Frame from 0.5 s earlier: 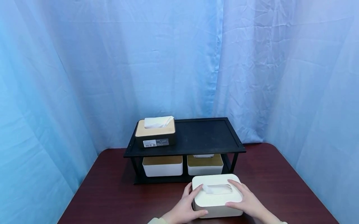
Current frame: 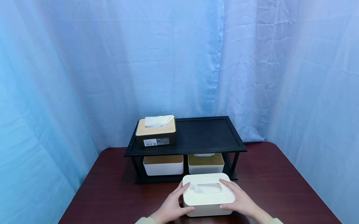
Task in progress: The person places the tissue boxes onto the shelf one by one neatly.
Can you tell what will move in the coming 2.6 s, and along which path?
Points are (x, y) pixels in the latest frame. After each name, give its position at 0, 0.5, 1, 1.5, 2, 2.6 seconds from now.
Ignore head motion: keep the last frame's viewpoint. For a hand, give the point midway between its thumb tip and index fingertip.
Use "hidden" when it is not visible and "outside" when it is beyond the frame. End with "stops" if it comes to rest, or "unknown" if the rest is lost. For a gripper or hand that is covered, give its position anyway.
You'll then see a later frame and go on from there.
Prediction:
white tissue box: (208, 194) (206, 195) (205, 191) (207, 174) (210, 155) (212, 142)
left hand: (196, 192) (193, 194) (192, 192) (191, 178) (193, 160) (196, 142)
right hand: (221, 190) (223, 190) (222, 189) (227, 174) (231, 155) (231, 138)

